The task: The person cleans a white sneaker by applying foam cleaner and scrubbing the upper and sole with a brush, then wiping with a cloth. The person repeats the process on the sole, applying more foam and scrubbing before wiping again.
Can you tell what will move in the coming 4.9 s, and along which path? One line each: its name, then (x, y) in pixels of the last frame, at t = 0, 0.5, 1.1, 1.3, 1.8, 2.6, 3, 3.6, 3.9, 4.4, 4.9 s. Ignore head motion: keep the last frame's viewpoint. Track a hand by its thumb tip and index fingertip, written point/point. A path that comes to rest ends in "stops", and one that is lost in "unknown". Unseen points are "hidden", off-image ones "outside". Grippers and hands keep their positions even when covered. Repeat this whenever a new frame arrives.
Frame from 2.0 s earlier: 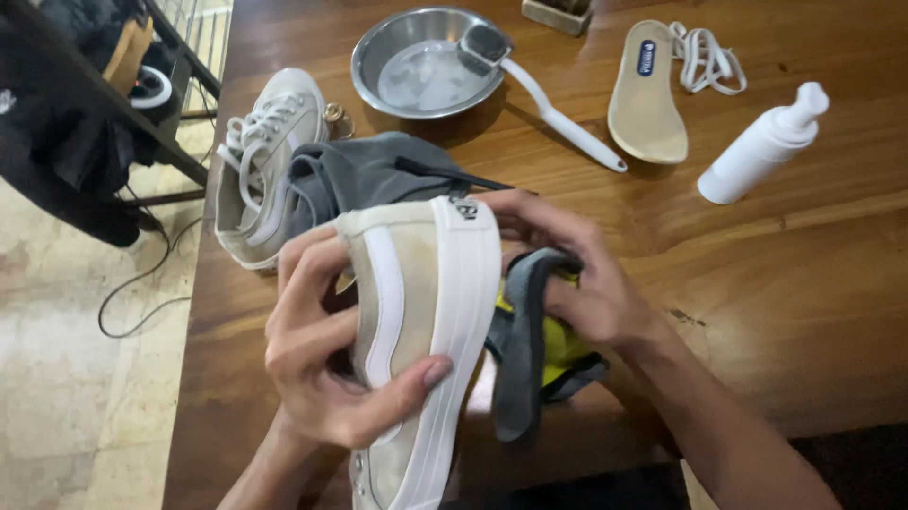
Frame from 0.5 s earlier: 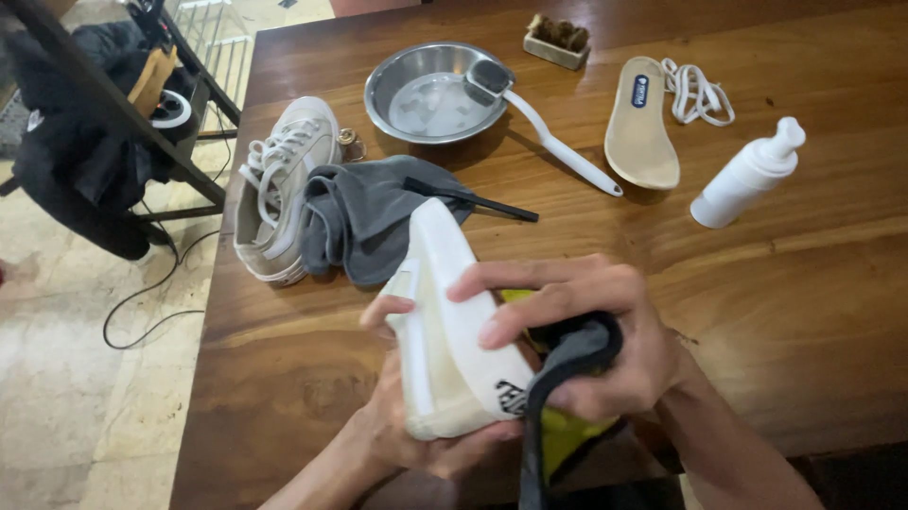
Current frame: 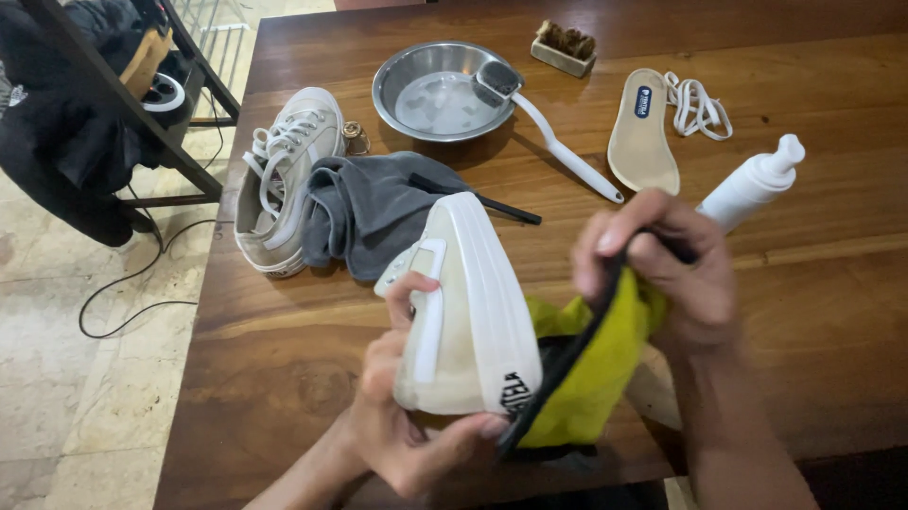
unlaced beige and white sneaker: (465, 312) (451, 312) (496, 319) (510, 326) (512, 316) (508, 302) (502, 299) (494, 290) (491, 290) (474, 281) (462, 278)
yellow and gray cloth: (579, 361) (542, 400) (578, 420) (622, 428) (613, 414) (576, 409) (568, 414) (549, 416) (576, 412) (557, 314) (557, 314)
white foam pump bottle: (748, 187) (748, 187) (748, 187) (748, 187) (748, 187) (748, 187) (748, 187) (748, 187) (748, 187) (748, 187) (740, 157)
left hand: (501, 427)/(478, 410) (471, 423)/(440, 407) (535, 441)/(520, 432) (566, 443)/(545, 427) (552, 420)/(558, 430) (544, 439)/(509, 432) (549, 434)/(514, 410) (514, 425)/(501, 415) (533, 395)/(481, 396) (485, 357)/(456, 364) (456, 340)/(435, 363)
right hand: (636, 250)/(609, 251) (548, 377)/(540, 361) (580, 414)/(611, 408) (614, 446)/(644, 429) (608, 387)/(630, 414) (598, 362)/(631, 406) (592, 345)/(627, 392) (565, 347)/(568, 355) (641, 360)/(653, 348) (689, 179)/(678, 126) (711, 161)/(788, 98)

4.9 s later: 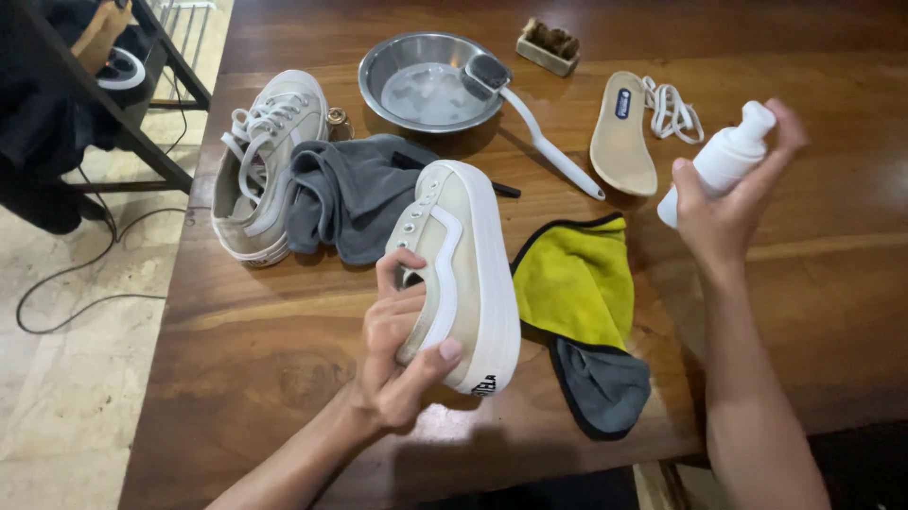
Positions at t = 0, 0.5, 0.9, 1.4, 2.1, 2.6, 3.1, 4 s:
unlaced beige and white sneaker: (457, 276) (430, 277) (427, 277) (433, 273) (446, 283) (448, 292) (427, 278) (436, 273)
white foam pump bottle: (719, 163) (536, 356) (533, 353) (637, 230) (704, 184) stops
thin black brush: (501, 188) (501, 188) (501, 188) (501, 188) (501, 188) (534, 210) (584, 243) (571, 309)
left hand: (452, 340)/(426, 363) (439, 311)/(409, 352) (439, 312)/(410, 354) (439, 311)/(416, 357) (466, 342)/(439, 382) (461, 347)/(436, 380) (450, 325)/(420, 368) (468, 326)/(427, 364)
right hand: (690, 166)/(765, 109) (508, 367)/(497, 351) (512, 363)/(496, 349) (607, 251)/(675, 194) (717, 136)/(811, 110) (468, 187)/(464, 186) (571, 233)/(572, 233) (502, 319)/(550, 355)

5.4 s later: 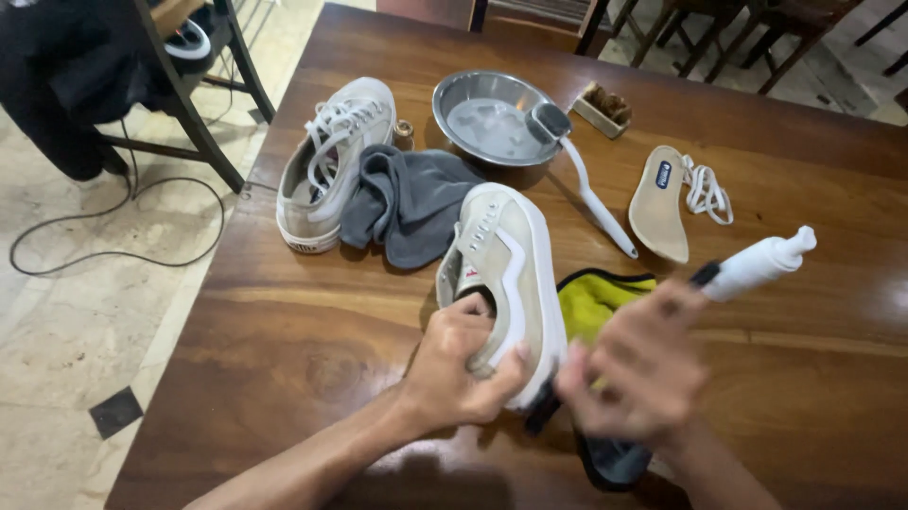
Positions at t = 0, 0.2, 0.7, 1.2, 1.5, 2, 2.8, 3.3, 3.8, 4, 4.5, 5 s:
unlaced beige and white sneaker: (504, 293) (503, 295) (500, 289) (500, 284) (499, 286) (492, 273) (495, 283) (502, 289) (503, 278) (499, 282) stops
thin black brush: (621, 347) (655, 307) (643, 304) (636, 303) (635, 311) (624, 320) (638, 306) (644, 320) (602, 361) (623, 349) (631, 336) (643, 326)
left hand: (528, 347)/(474, 377) (523, 345)/(472, 382) (521, 339)/(473, 379) (519, 333)/(484, 381) (514, 333)/(474, 375) (498, 309)/(474, 362) (512, 324)/(482, 369) (525, 333)/(476, 374) (528, 327)/(482, 370) (526, 330)/(479, 376) (528, 338)/(481, 382) (519, 327)/(483, 371)
right hand: (580, 341)/(602, 391) (619, 296)/(617, 340) (603, 276)/(629, 338) (602, 287)/(596, 326) (608, 302)/(603, 350) (587, 304)/(604, 352) (616, 287)/(597, 330) (610, 319)/(610, 357) (550, 366)/(566, 392) (582, 339)/(582, 402) (596, 330)/(599, 384) (601, 311)/(594, 352)

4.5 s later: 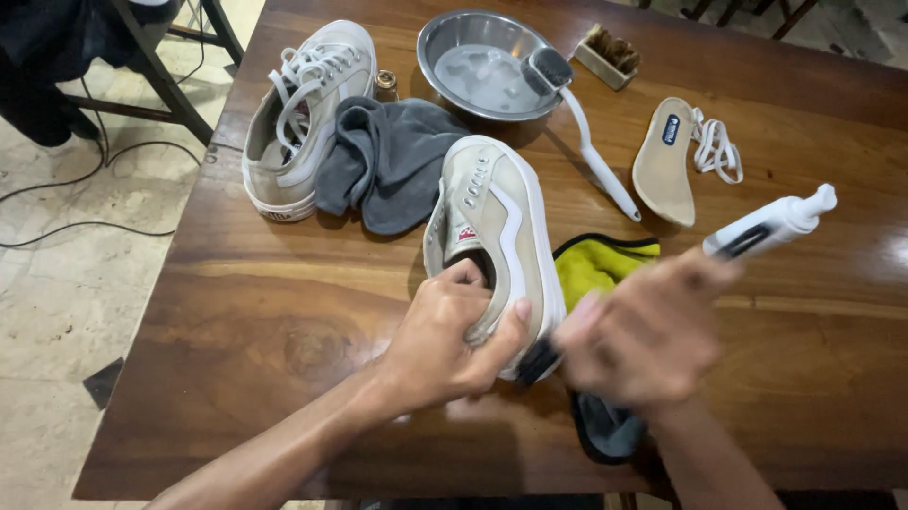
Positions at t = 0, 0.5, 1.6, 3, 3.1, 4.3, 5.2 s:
unlaced beige and white sneaker: (497, 252) (492, 249) (487, 250) (485, 247) (486, 247) (558, 265) (536, 244)
thin black brush: (643, 303) (657, 292) (635, 310) (605, 328) (618, 321) (803, 289) (715, 301)
left hand: (527, 306)/(476, 353) (517, 294)/(478, 341) (502, 293)/(455, 344) (496, 284)/(445, 336) (493, 280)/(456, 339) (635, 242)/(547, 285) (616, 242)/(536, 285)
right hand: (602, 297)/(603, 354) (608, 276)/(599, 320) (611, 302)/(597, 362) (538, 335)/(568, 370) (574, 311)/(588, 361) (778, 237)/(763, 327) (668, 277)/(658, 342)

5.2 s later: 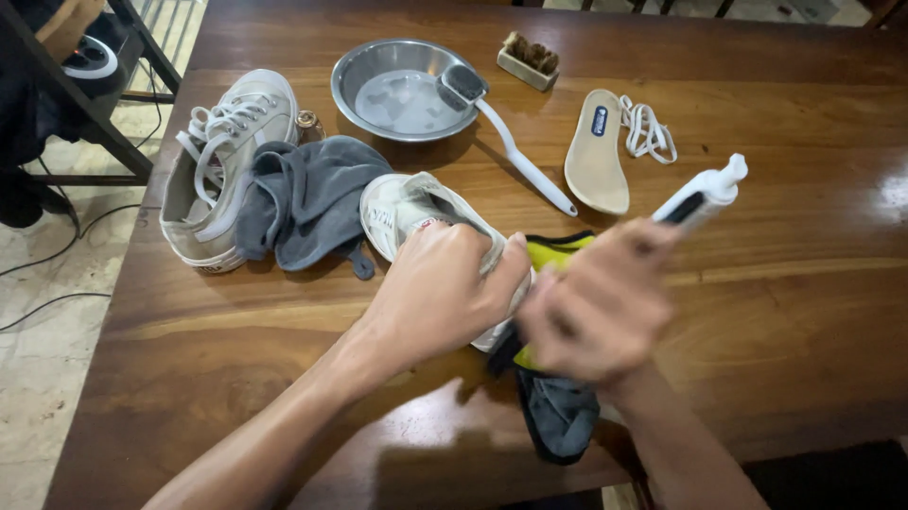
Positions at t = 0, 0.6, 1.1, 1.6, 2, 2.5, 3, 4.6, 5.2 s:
unlaced beige and white sneaker: (447, 255) (450, 253) (430, 268) (425, 268) (422, 266) (414, 259) (416, 260) (407, 260) (415, 265)
thin black brush: (596, 283) (602, 267) (590, 246) (562, 282) (575, 278) (562, 282) (551, 302) (598, 269) (581, 285)
left hand: (520, 241)/(453, 293) (515, 254)/(455, 305) (454, 306)/(417, 358) (455, 307)/(412, 358) (450, 299)/(414, 358) (423, 282)/(398, 353) (423, 282)/(397, 357) (423, 282)/(413, 348) (435, 289)/(405, 351)
right hand: (550, 268)/(558, 329) (567, 242)/(574, 301) (551, 218)/(551, 272) (527, 266)/(533, 322) (513, 279)/(528, 340) (513, 280)/(531, 328) (520, 302)/(517, 339) (543, 265)/(551, 311) (505, 308)/(514, 335)

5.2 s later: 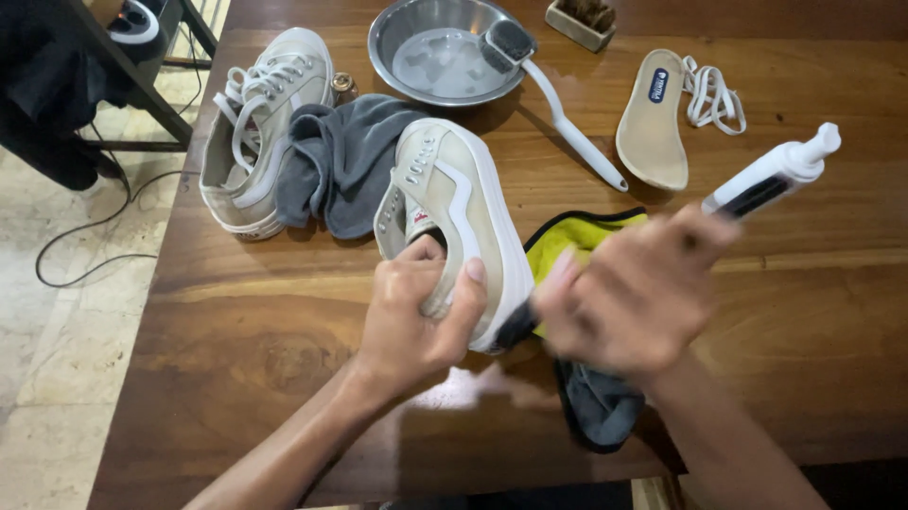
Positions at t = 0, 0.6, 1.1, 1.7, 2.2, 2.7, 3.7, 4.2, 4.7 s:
unlaced beige and white sneaker: (455, 234) (469, 226) (480, 211) (475, 212) (475, 215) (470, 216) (449, 222) (446, 219) (432, 212)
yellow and gray cloth: (589, 361) (589, 361) (589, 361) (589, 361) (589, 361) (589, 361) (576, 267) (568, 320) (516, 316)
thin black brush: (641, 262) (706, 199) (672, 232) (674, 219) (624, 239) (626, 240) (662, 193) (661, 360) (587, 433)
left hand: (477, 261)/(443, 325) (484, 260)/(443, 323) (481, 246)/(449, 312) (475, 246)/(440, 309) (480, 250)/(452, 314) (478, 249)/(443, 312) (460, 239)/(432, 313) (440, 230)/(415, 299) (439, 227)/(411, 300)
right hand: (552, 284)/(560, 313) (634, 192)/(619, 234) (608, 193)/(611, 258) (602, 193)/(603, 251) (564, 202)/(590, 269) (554, 210)/(583, 268) (601, 227)/(587, 214) (592, 375)/(576, 343) (561, 420)/(528, 390)

